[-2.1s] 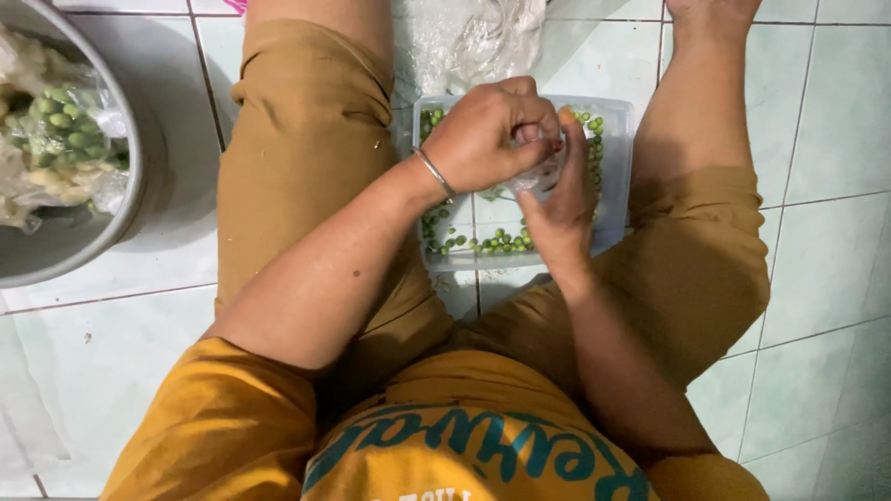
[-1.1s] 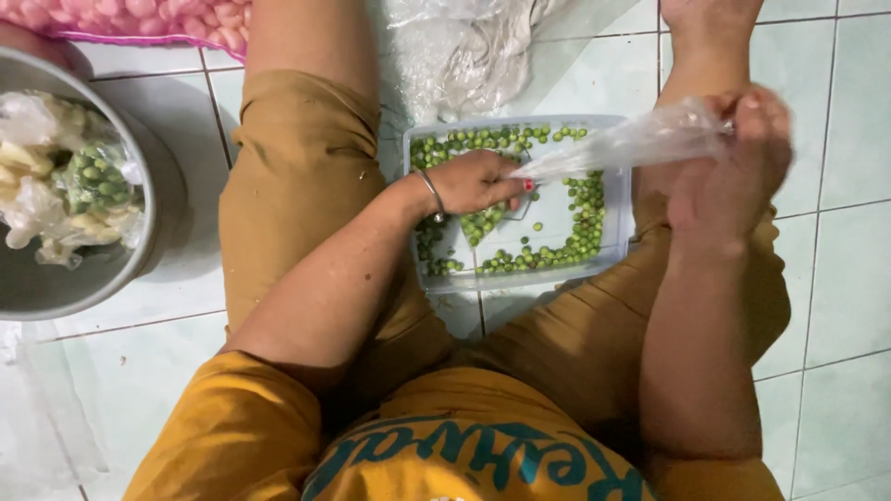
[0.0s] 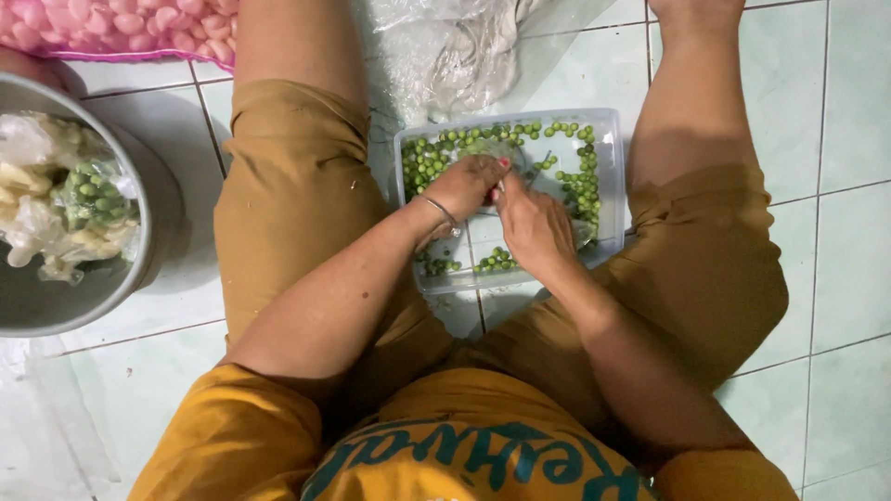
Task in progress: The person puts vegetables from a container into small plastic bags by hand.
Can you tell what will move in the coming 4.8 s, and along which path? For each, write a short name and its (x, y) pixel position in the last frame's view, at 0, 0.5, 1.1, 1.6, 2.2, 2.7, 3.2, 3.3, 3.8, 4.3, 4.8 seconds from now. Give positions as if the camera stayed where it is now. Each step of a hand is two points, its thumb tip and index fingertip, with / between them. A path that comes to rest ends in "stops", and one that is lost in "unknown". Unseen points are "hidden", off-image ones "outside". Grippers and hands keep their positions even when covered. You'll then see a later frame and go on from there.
small clear plastic bag of green peas: (494, 164) (502, 144) (512, 186) (528, 189) (524, 179) (523, 167) (506, 198) (506, 194) (497, 187) (506, 199) (488, 190)
left hand: (509, 167)/(513, 185) (493, 184)/(484, 177) (508, 164)/(504, 158) (513, 168)/(518, 171) (521, 166)/(523, 168) (513, 153)/(513, 161) (495, 172)/(503, 176) (491, 177)/(504, 174) (483, 181)/(480, 150) (494, 175)/(495, 167) (481, 169)/(480, 170)
right hand: (497, 197)/(499, 188) (505, 182)/(517, 188) (525, 179)/(519, 177) (514, 150)/(565, 93) (514, 152)/(530, 159) (521, 151)/(524, 143) (494, 186)/(500, 172) (493, 181)/(501, 174) (493, 180)/(499, 176) (504, 169)/(504, 164) (493, 175)/(492, 164)

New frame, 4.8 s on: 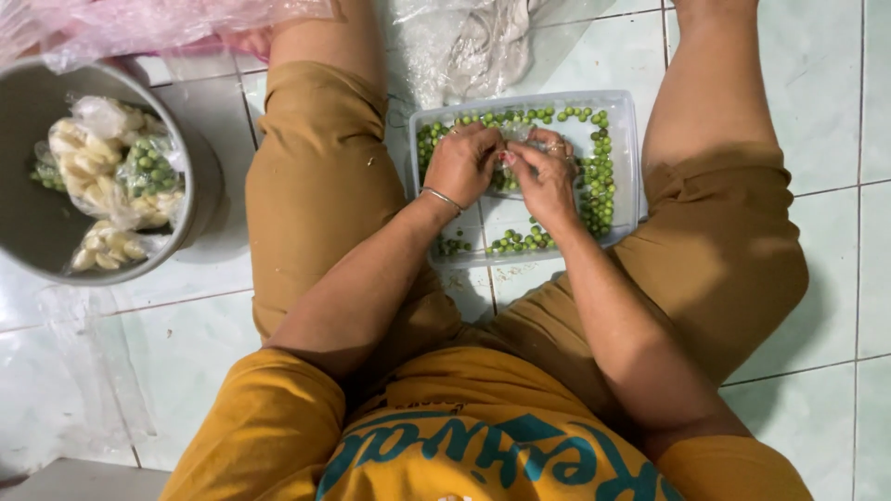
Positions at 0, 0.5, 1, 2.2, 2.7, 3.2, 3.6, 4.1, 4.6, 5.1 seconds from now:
small clear plastic bag of green peas: (504, 173) (430, 147) (56, 216) stops
small clear plastic bag of green peas: hidden hidden hidden (520, 91) (525, 172) (537, 145) (533, 155) (540, 153) (439, 71) (465, 76)
left hand: (498, 154)/(497, 154) (411, 92)/(427, 94) (121, 45)/(128, 30) (512, 121)/(516, 121) (489, 141)/(492, 123) (540, 148)/(521, 157) (520, 146)/(517, 137) (529, 155)/(540, 157) (436, 72)/(423, 72) (468, 83)/(457, 86)
right hand: (510, 160)/(509, 149) (506, 148)/(506, 108) (546, 130)/(541, 116) (592, 100)/(546, 113) (555, 171)/(544, 157) (544, 162)/(557, 156) (549, 147)/(577, 109) (559, 164)/(576, 101) (557, 134)/(580, 122) (452, 229)/(459, 201)

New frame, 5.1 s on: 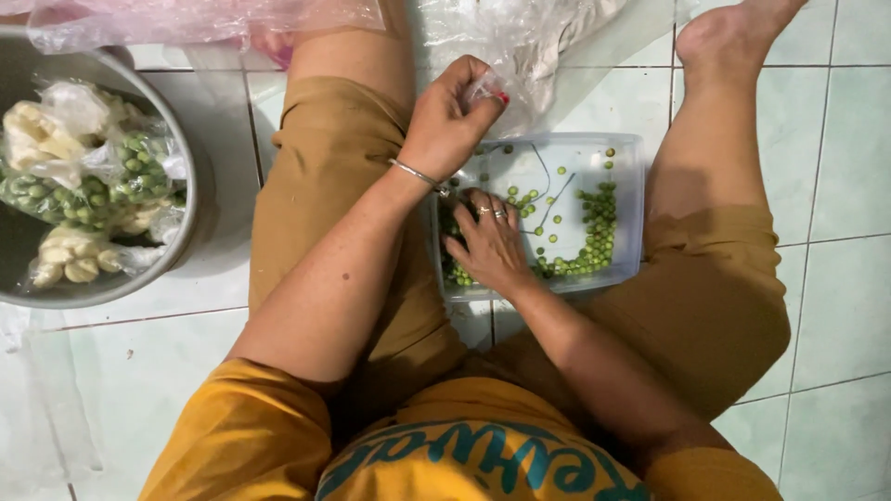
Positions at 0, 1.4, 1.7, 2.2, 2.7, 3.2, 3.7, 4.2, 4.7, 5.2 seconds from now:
small clear plastic bag of green peas: (498, 90) (538, 174) (534, 179) (556, 204) (542, 192) (533, 194) (535, 199) (538, 219) (532, 195) (527, 207)
left hand: (500, 98)/(488, 100) (557, 219)/(560, 213) (546, 210)/(549, 210) (567, 196)/(564, 190) (548, 176)/(549, 166) (547, 168)/(548, 169) (554, 178)/(555, 170) (558, 201)/(563, 198) (545, 163)/(544, 158) (557, 175)/(564, 174)
right hand: (449, 237)/(458, 210) (590, 213)/(568, 211) (559, 231)/(560, 216) (605, 206)/(600, 196) (486, 271)/(500, 226) (534, 259)/(528, 249) (535, 246)/(533, 238) (456, 275)/(466, 255) (492, 278)/(482, 267) (552, 220)/(540, 202)

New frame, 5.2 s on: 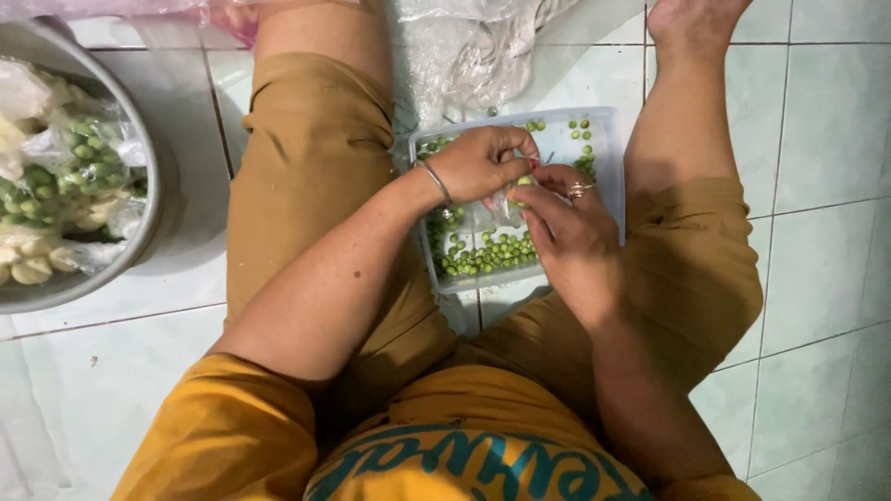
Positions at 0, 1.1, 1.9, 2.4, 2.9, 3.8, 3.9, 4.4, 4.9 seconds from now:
small clear plastic bag of green peas: (501, 199) (505, 183) (495, 207) (511, 179) (535, 154) (515, 196) (521, 213) (517, 218) (512, 208)
left hand: (530, 166)/(537, 164) (530, 150)/(529, 155) (529, 175)/(540, 177) (539, 140)/(531, 146) (557, 103)/(558, 112) (538, 155)/(541, 148) (552, 171)/(555, 164) (544, 171)/(550, 169) (540, 168)/(548, 165)
right hand: (527, 212)/(515, 194) (465, 264)/(459, 248) (529, 207)/(527, 189) (474, 297)/(454, 277) (489, 263)/(489, 257) (519, 269)/(520, 257) (543, 262)/(546, 244) (542, 207)/(544, 191) (524, 221)/(530, 214)

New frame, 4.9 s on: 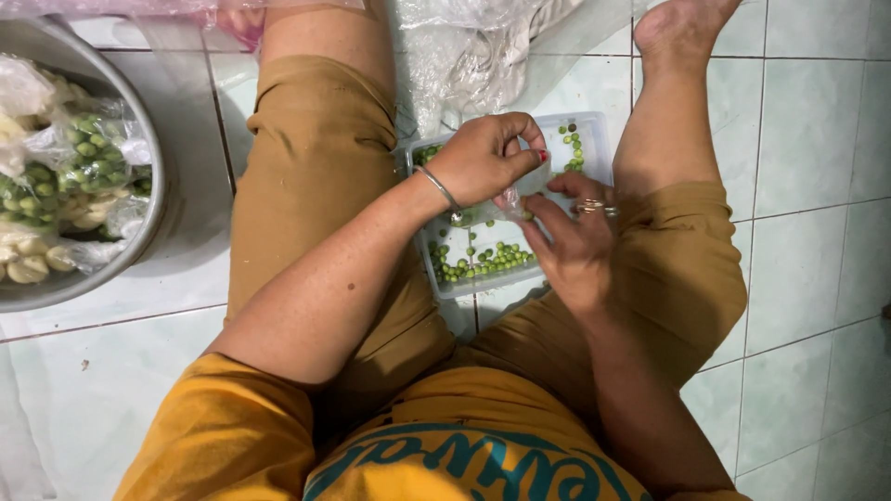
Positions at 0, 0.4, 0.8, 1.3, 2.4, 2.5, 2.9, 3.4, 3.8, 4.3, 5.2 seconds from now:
small clear plastic bag of green peas: (510, 199) (503, 199) (518, 200) (513, 189) (463, 217) (469, 208) (470, 164) (492, 210) (516, 202) (498, 219) (502, 201)
left hand: (536, 160)/(543, 159) (529, 151)/(529, 151) (540, 144)/(542, 153) (542, 162)/(549, 144) (487, 210)/(462, 223) (484, 199)/(478, 186) (475, 166)/(482, 176) (486, 194)/(487, 190) (525, 197)/(524, 202) (493, 190)/(505, 186) (500, 190)/(496, 187)
right hand: (521, 211)/(527, 204) (518, 218)/(532, 206) (519, 240)/(600, 152) (517, 191)/(561, 141) (482, 224)/(491, 204) (493, 220)/(492, 227) (472, 234)/(479, 225) (504, 200)/(501, 195) (520, 182)/(540, 154) (503, 197)/(542, 143) (510, 182)/(555, 129)

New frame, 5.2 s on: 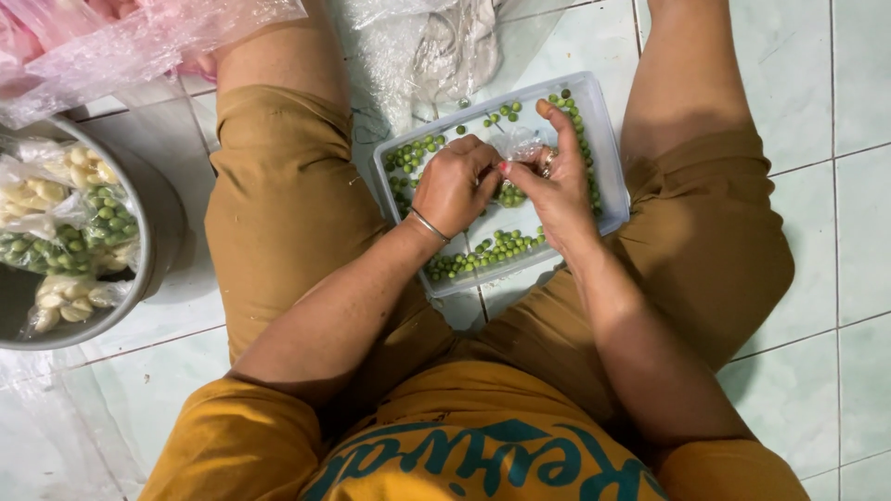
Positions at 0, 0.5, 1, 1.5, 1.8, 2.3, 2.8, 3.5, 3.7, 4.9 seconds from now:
small clear plastic bag of green peas: (511, 181) (495, 180) (326, 117) (190, 220) (105, 284) stops
empty small clear plastic bag: hidden hidden hidden hidden hidden (482, 30) (505, 82) (521, 129) (514, 134) (457, 68)
left hand: (502, 170)/(497, 168) (490, 166)/(489, 166) (264, 128)/(276, 127) outside (364, 59)/(362, 39) (483, 0)/(484, 3) (534, 118)/(523, 91) (510, 140)/(510, 120) (488, 142)/(497, 121) (453, 62)/(443, 75)
right hand: (505, 162)/(547, 95) (497, 168)/(497, 158) (546, 122)/(547, 98) (520, 129)/(540, 97) (480, 159)/(490, 124) (587, 74)/(572, 71) (514, 119)/(533, 117) (549, 137)/(563, 67) (529, 130)/(573, 52) (453, 256)/(447, 240)

